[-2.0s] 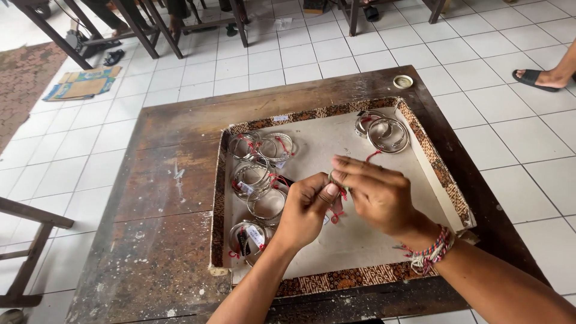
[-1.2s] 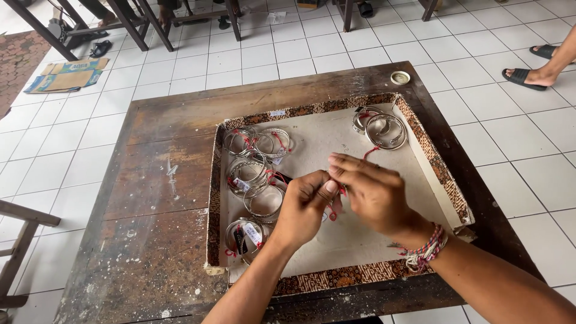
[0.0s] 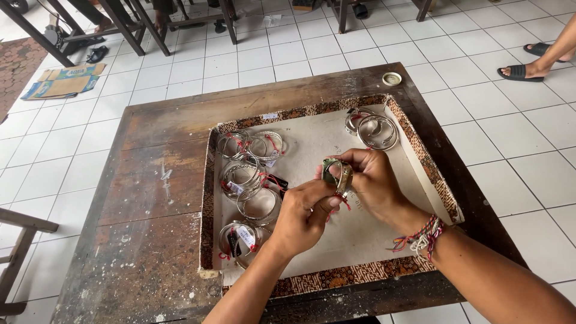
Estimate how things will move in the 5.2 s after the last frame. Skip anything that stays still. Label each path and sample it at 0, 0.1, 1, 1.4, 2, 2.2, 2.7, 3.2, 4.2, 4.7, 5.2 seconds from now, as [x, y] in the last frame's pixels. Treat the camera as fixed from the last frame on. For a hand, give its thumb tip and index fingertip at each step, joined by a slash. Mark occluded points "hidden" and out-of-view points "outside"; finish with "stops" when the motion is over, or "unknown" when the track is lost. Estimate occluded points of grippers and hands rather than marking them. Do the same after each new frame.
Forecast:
wide silver bangle with red string tag: [342, 178] [339, 178] [337, 177] [327, 184] [325, 189] [327, 185] [316, 167] [327, 174] [326, 190] [343, 178] [335, 178]
small green polishing cloth: [330, 169] [329, 165] [332, 164] [332, 179] [332, 181] [332, 181] [330, 176] [336, 176] [335, 171] stops
left hand: [340, 196]/[339, 207] [337, 192]/[337, 206] [337, 189]/[340, 205] [324, 182]/[330, 198] [321, 184]/[329, 200] [325, 181]/[330, 199] [307, 172]/[318, 186] [322, 179]/[329, 196] [323, 183]/[328, 201] [339, 194]/[341, 204] [337, 192]/[338, 206]
right hand: [324, 165]/[324, 162] [329, 168]/[328, 162] [340, 164]/[332, 157] [332, 173]/[323, 170] [327, 180]/[316, 179] [333, 174]/[323, 172] [345, 172]/[322, 148] [330, 170]/[326, 158] [330, 177]/[322, 182] [329, 167]/[329, 161] [338, 167]/[333, 164]

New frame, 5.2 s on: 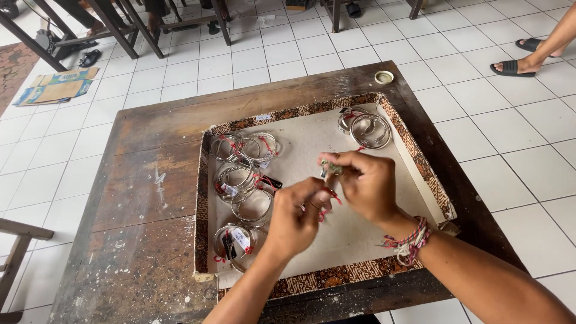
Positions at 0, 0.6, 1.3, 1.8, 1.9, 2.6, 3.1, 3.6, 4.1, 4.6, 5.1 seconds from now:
wide silver bangle with red string tag: [328, 177] [319, 192] [312, 169] [317, 174] [318, 174] [332, 175] [323, 185] [328, 175] [318, 182] [320, 180] [325, 176]
small green polishing cloth: [329, 167] [328, 173] [326, 179] [323, 165] [324, 165] [325, 167] [326, 166] [327, 165] [322, 174] [325, 172] [333, 181]
left hand: [330, 192]/[332, 205] [315, 182]/[322, 199] [303, 175]/[312, 192] [311, 177]/[320, 195] [312, 177]/[320, 196] [332, 193]/[333, 203] [318, 183]/[326, 199] [328, 186]/[333, 203] [313, 180]/[325, 194] [322, 185]/[325, 200] [324, 186]/[327, 201]
right hand: [331, 167]/[326, 164] [322, 178]/[312, 183] [341, 170]/[320, 155] [319, 170]/[316, 157] [321, 168]/[318, 158] [327, 161]/[321, 155] [327, 171]/[313, 170] [325, 162]/[319, 160] [325, 170]/[315, 166] [328, 166]/[319, 163] [330, 163]/[322, 159]

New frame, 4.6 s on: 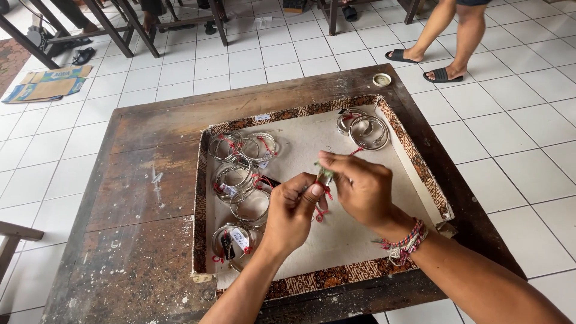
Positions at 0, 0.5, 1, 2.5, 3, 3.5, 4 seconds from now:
wide silver bangle with red string tag: [321, 179] [326, 175] [323, 182] [333, 178] [320, 190] [335, 176] [321, 186]
left hand: [323, 184]/[326, 200] [325, 186]/[328, 200] [326, 184]/[331, 196] [331, 195]/[336, 201] [319, 185]/[326, 199] [332, 194]/[336, 200] [322, 185]/[329, 198]
right hand: [329, 165]/[320, 163] [331, 163]/[323, 159] [328, 170]/[319, 167] [331, 163]/[324, 159] [326, 177]/[313, 182] [322, 165]/[321, 167] [330, 173]/[317, 172]

